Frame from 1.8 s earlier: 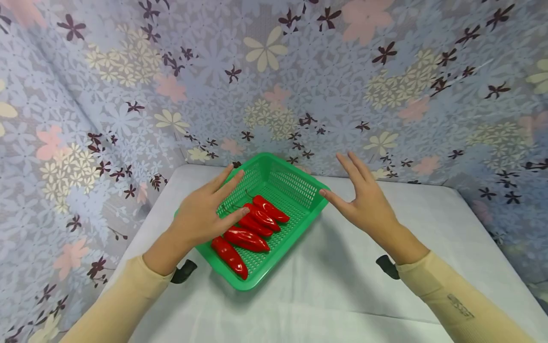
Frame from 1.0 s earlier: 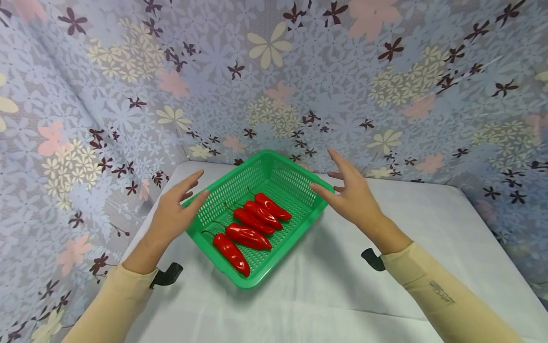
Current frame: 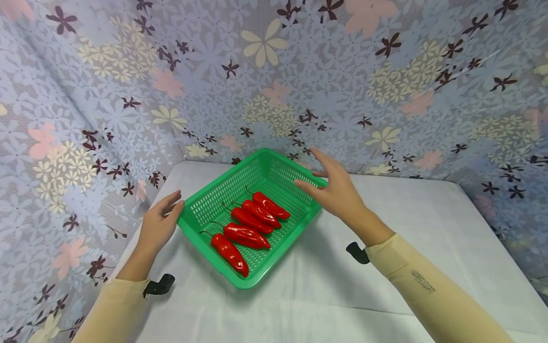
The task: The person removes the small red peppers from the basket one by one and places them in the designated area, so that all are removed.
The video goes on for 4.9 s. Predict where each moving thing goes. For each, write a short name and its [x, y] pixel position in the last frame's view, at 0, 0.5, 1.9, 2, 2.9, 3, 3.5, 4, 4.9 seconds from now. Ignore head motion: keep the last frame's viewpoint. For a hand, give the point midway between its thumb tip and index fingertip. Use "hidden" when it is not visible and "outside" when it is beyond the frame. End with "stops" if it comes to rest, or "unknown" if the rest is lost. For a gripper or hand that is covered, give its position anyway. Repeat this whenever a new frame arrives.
red pepper: [271, 206] [271, 206] [271, 206] [271, 206] [271, 206] [267, 205] [266, 204] [269, 199] [274, 185]
right hand: [309, 165] [291, 162] [266, 165] [265, 167] [270, 192] [270, 193] [270, 196] [271, 192] [277, 178]

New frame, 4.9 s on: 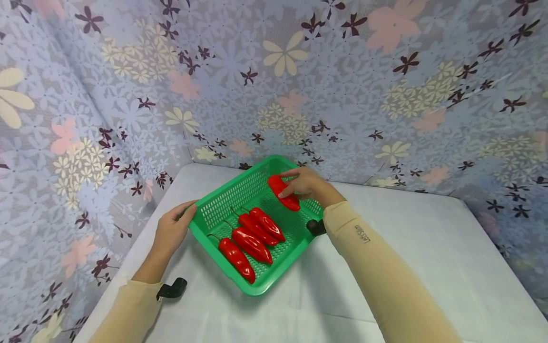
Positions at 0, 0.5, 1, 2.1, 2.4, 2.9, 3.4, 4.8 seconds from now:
red pepper: [284, 192] [307, 183] [338, 182] [382, 212] [384, 222] [384, 229] stops
right hand: [286, 185] [309, 175] [339, 173] [383, 203] [386, 214] [384, 222] [385, 223] [391, 206]

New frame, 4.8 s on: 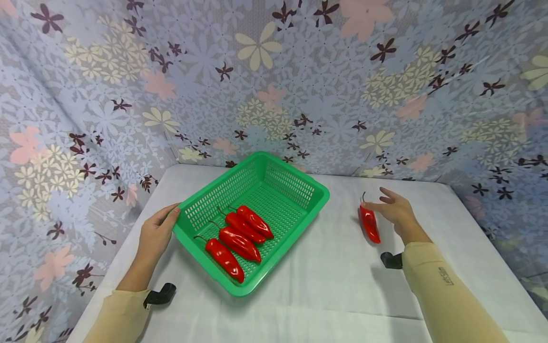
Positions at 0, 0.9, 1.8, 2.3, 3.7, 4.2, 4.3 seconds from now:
right hand: [378, 195] [351, 177] [306, 168] [285, 168] [250, 190] [252, 203] [252, 204]

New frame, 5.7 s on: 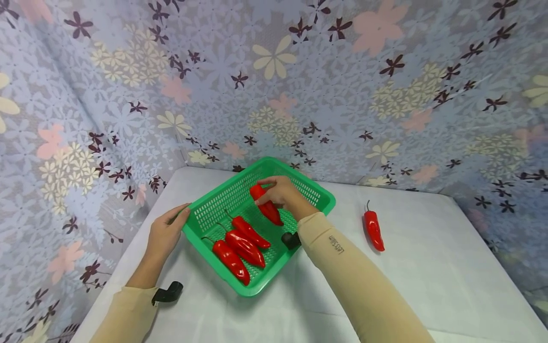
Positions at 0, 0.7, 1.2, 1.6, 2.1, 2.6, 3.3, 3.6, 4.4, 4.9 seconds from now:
red pepper: [266, 205] [293, 190] [329, 189] [361, 193] [384, 207] [401, 227] [403, 238] stops
right hand: [263, 193] [291, 176] [328, 173] [360, 179] [384, 192] [402, 212] [405, 224] [406, 223] [411, 200] [390, 184]

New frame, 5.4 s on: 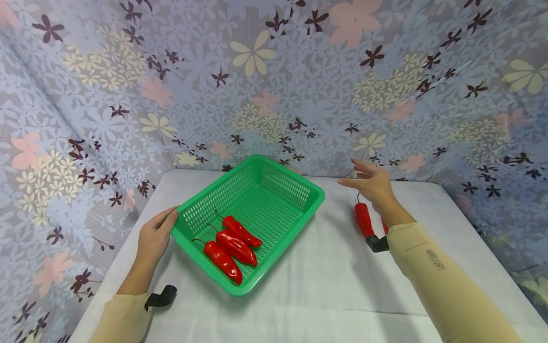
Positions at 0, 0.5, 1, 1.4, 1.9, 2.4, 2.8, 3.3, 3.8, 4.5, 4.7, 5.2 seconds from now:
red pepper: [241, 232] [241, 232] [241, 232] [241, 232] [241, 232] [241, 232] [241, 232] [241, 231] [242, 230] [248, 212] [250, 207] [269, 190]
right hand: [351, 169] [319, 167] [285, 170] [263, 175] [243, 183] [234, 196] [234, 209] [235, 215] [234, 218] [242, 199] [244, 192] [263, 176]

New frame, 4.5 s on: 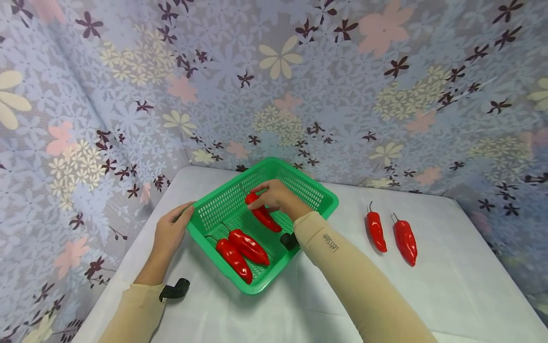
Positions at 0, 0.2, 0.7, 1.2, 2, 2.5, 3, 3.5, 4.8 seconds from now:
red pepper: [262, 212] [265, 208] [285, 193] [319, 190] [363, 199] [387, 212] [416, 231] [432, 248] [430, 252]
right hand: [257, 199] [259, 193] [279, 178] [316, 173] [364, 181] [391, 194] [421, 213] [438, 229] [441, 225]

